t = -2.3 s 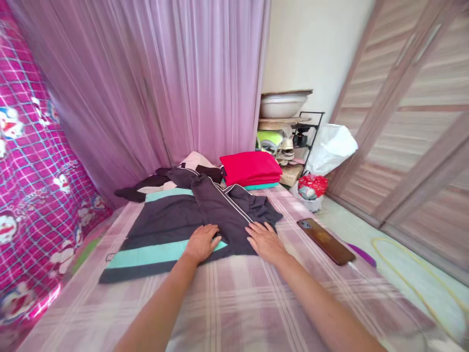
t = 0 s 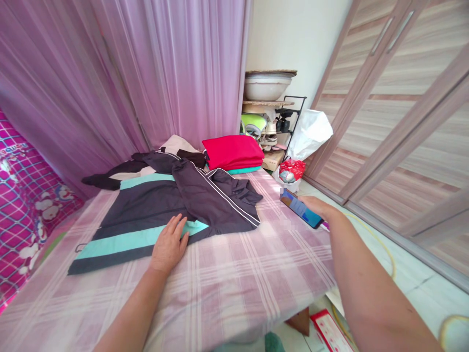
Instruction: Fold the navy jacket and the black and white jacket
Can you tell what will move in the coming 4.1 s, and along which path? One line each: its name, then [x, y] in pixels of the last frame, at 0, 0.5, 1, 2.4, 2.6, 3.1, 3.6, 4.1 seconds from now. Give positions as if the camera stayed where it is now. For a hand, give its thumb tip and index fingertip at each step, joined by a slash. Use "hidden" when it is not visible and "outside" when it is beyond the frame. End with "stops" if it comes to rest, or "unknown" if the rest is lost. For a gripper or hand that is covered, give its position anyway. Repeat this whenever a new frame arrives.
navy jacket with teal panels: [170, 205] [170, 205] [170, 205] [170, 205] [170, 205] [176, 207] [177, 214] [176, 214]
smartphone in brown case: [301, 209] [303, 209] hidden [295, 219] stops
left hand: [187, 233]/[187, 218] [187, 233]/[187, 220] [187, 233]/[188, 220] [186, 237]/[185, 222] [165, 249]/[165, 232] [101, 265]/[123, 250] [116, 269]/[127, 256] [212, 240]/[212, 223]

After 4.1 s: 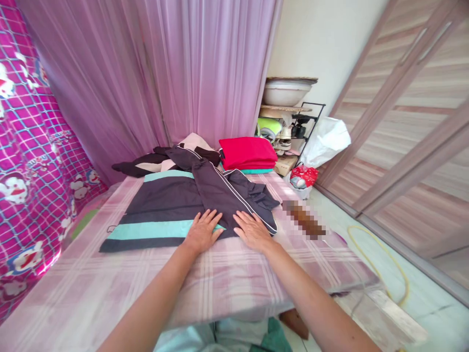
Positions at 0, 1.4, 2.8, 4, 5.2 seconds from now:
navy jacket with teal panels: [192, 201] [192, 201] [200, 207] stops
left hand: [223, 229]/[223, 214] [221, 232]/[221, 219] [211, 173]/[214, 174] [155, 186]/[160, 188] [130, 238]/[145, 228]
right hand: [234, 227]/[231, 216] [227, 206]/[222, 201] [245, 190]/[240, 191] [257, 222]/[248, 218] [258, 224]/[248, 218]

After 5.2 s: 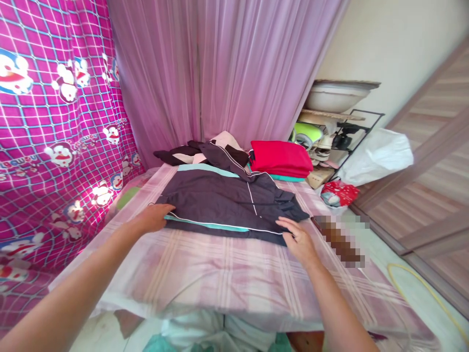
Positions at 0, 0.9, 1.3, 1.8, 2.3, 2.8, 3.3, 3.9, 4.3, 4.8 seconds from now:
navy jacket with teal panels: [224, 198] [222, 201] [221, 200] [221, 201] [222, 203] [213, 197] [213, 197] [213, 194] stops
left hand: [163, 216]/[176, 210] [196, 206]/[194, 196] [190, 202]/[187, 192] [193, 197]/[190, 190] [225, 200]/[225, 191] [235, 212]/[234, 200] [236, 211]/[235, 200] [238, 209]/[235, 199] [235, 209]/[232, 199] [232, 209]/[230, 199]
right hand: [283, 231]/[273, 223] [256, 221]/[255, 212] [266, 223]/[266, 225] [272, 222]/[268, 216] [258, 229]/[254, 216] [260, 236]/[262, 221] [272, 223]/[270, 212] [298, 227]/[294, 227] [289, 226]/[289, 229] [286, 220]/[289, 220]

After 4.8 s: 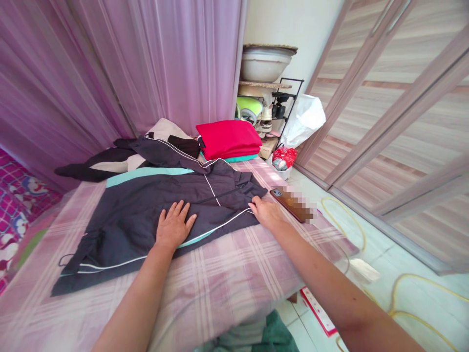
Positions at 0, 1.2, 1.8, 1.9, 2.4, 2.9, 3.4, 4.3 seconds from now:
left hand: [194, 215]/[189, 203] [223, 225]/[223, 212] [220, 223]/[220, 212] [220, 224]/[220, 212] [219, 225]/[216, 209] [159, 226]/[153, 215] [145, 228]/[134, 218] [144, 224]/[135, 219]
right hand: [251, 204]/[254, 203] [254, 187]/[251, 180] [242, 207]/[238, 197] [243, 205]/[239, 194] [231, 211]/[230, 200] [232, 211]/[230, 201] [210, 208]/[208, 195] [223, 194]/[220, 190]

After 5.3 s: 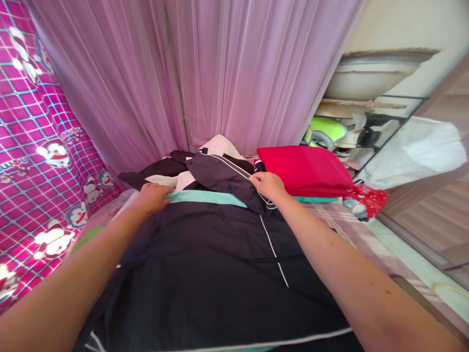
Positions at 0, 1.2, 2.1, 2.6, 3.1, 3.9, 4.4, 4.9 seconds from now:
navy jacket with teal panels: [216, 256] outside outside outside [250, 317] [238, 299] [240, 299] [235, 300]
left hand: [170, 199]/[172, 195] [211, 250]/[234, 235] [208, 283]/[215, 261] [214, 345]/[207, 333] [168, 234]/[172, 220] [164, 215]/[161, 217] [189, 238]/[190, 221] [185, 236]/[182, 217]
right hand: [250, 179]/[250, 183] [275, 301]/[291, 315] [309, 243]/[299, 222] [314, 248]/[300, 239] [299, 218]/[304, 208] [297, 216]/[296, 208] [251, 234]/[247, 218] [274, 228]/[276, 215]

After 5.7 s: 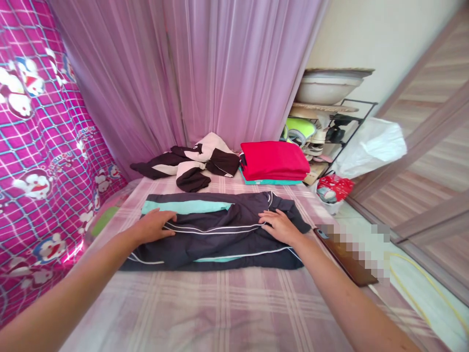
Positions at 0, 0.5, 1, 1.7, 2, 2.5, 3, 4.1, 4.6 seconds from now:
left hand: [174, 235]/[176, 225] [161, 235]/[171, 224] unknown
right hand: [264, 228]/[257, 226] [263, 218]/[256, 216] [261, 214]/[257, 216] [246, 201]/[250, 205] [247, 198]/[251, 204] [248, 188]/[250, 191] [235, 201]/[232, 202] [246, 195]/[244, 196] [256, 193]/[256, 195]

